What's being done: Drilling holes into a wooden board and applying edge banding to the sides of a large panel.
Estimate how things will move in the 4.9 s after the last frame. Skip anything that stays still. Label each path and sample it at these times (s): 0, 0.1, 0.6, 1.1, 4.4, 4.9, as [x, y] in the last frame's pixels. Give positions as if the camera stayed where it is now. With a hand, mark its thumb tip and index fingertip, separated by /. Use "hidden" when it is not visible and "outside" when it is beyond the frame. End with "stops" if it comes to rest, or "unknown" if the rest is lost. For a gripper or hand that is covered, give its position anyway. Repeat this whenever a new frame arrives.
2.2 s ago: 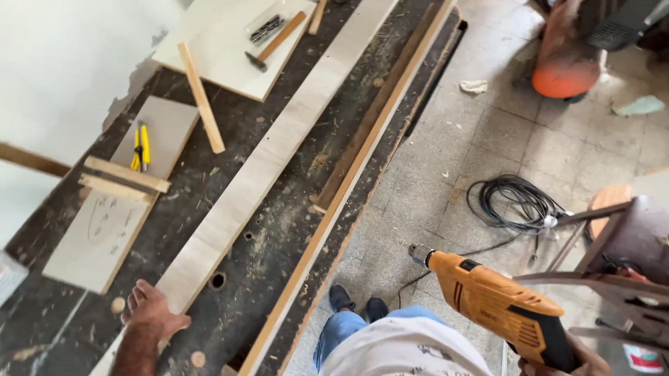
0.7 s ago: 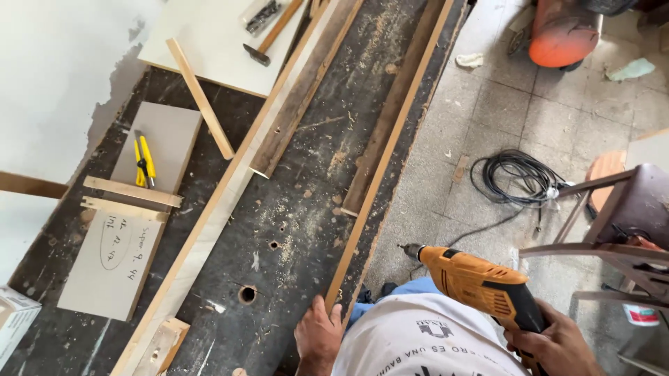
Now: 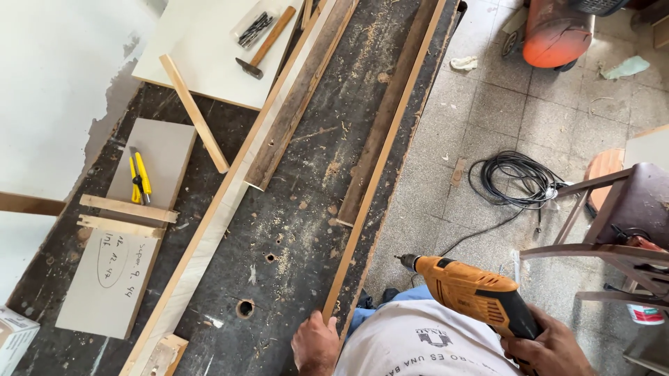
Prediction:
orange electric drill: [476, 294] [475, 294] [472, 302] [468, 308] hidden hidden
long narrow laminated wood strip: [354, 236] [355, 236] [340, 233] [352, 234] [362, 140] [362, 140]
left hand: [334, 319]/[322, 324] [334, 318]/[322, 325] [320, 315]/[310, 321] [332, 320]/[321, 323] unknown
right hand: [501, 341]/[499, 315] [501, 342]/[499, 317] [502, 351]/[495, 318] [504, 360]/[498, 329] unknown

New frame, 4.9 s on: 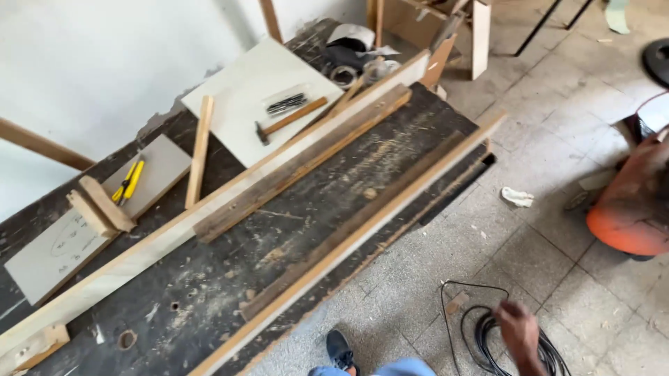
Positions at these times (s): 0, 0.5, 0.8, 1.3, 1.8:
long narrow laminated wood strip: [176, 234] [176, 234] [176, 234] [167, 214] [184, 212]
right hand: [495, 309]/[501, 303] [421, 105]/[433, 91] [331, 73]/[319, 67] [373, 84]/[364, 69] [410, 68]/[402, 60]

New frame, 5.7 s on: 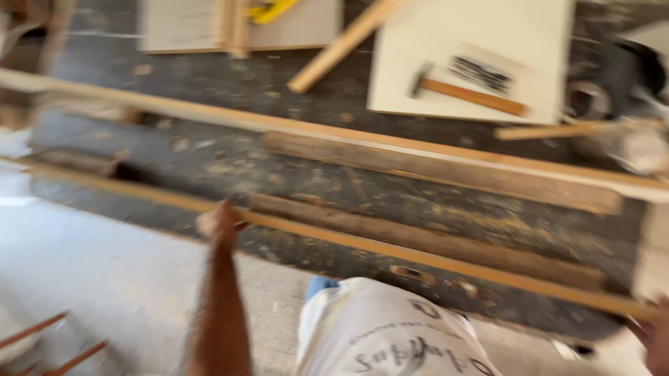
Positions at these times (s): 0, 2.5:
left hand: [232, 201]/[232, 206] outside
right hand: [659, 294]/[654, 291] outside

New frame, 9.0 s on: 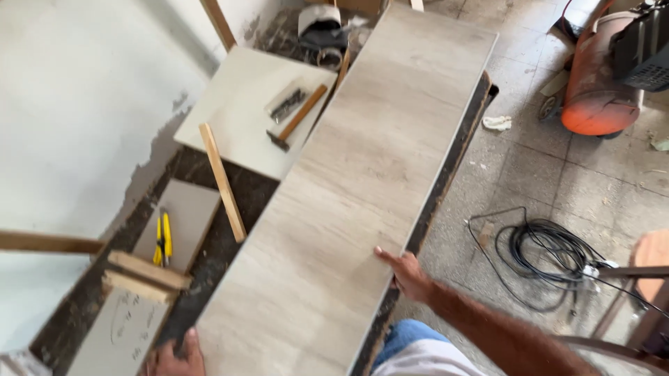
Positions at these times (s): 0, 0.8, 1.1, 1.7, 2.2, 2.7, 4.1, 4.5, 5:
large light wood-grain panel: [308, 261] [270, 356] [270, 356] [270, 356] [270, 356] [270, 356] [270, 356] [270, 356] [246, 369]
left hand: [189, 331]/[175, 347] outside outside outside outside outside outside outside outside
right hand: [375, 250]/[383, 264] outside outside outside outside outside outside outside outside

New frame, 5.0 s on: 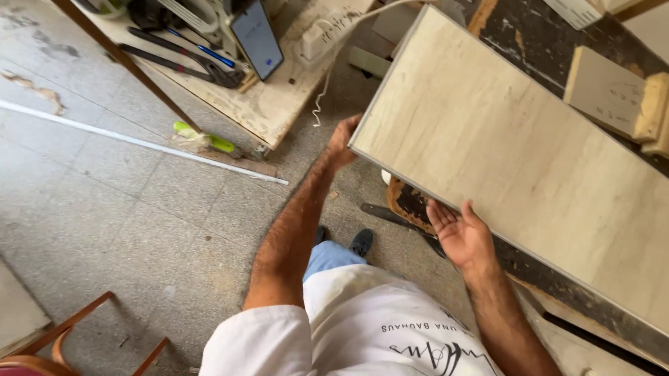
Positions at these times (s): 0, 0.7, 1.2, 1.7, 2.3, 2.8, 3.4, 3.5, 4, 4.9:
large light wood-grain panel: [585, 204] [591, 196] [586, 192] [586, 192] [550, 182] [512, 152] [512, 152] [512, 152] [512, 152] outside
left hand: [376, 142]/[377, 133] [374, 149]/[368, 143] [364, 161]/[369, 145] [356, 140]/[360, 129] [354, 135]/[352, 130] [385, 209]/[381, 214] outside outside outside outside
right hand: [469, 198]/[444, 201] [470, 199]/[447, 198] [470, 199]/[447, 199] [466, 197]/[445, 197] [461, 199]/[443, 200] [504, 341]/[495, 336] outside outside outside outside

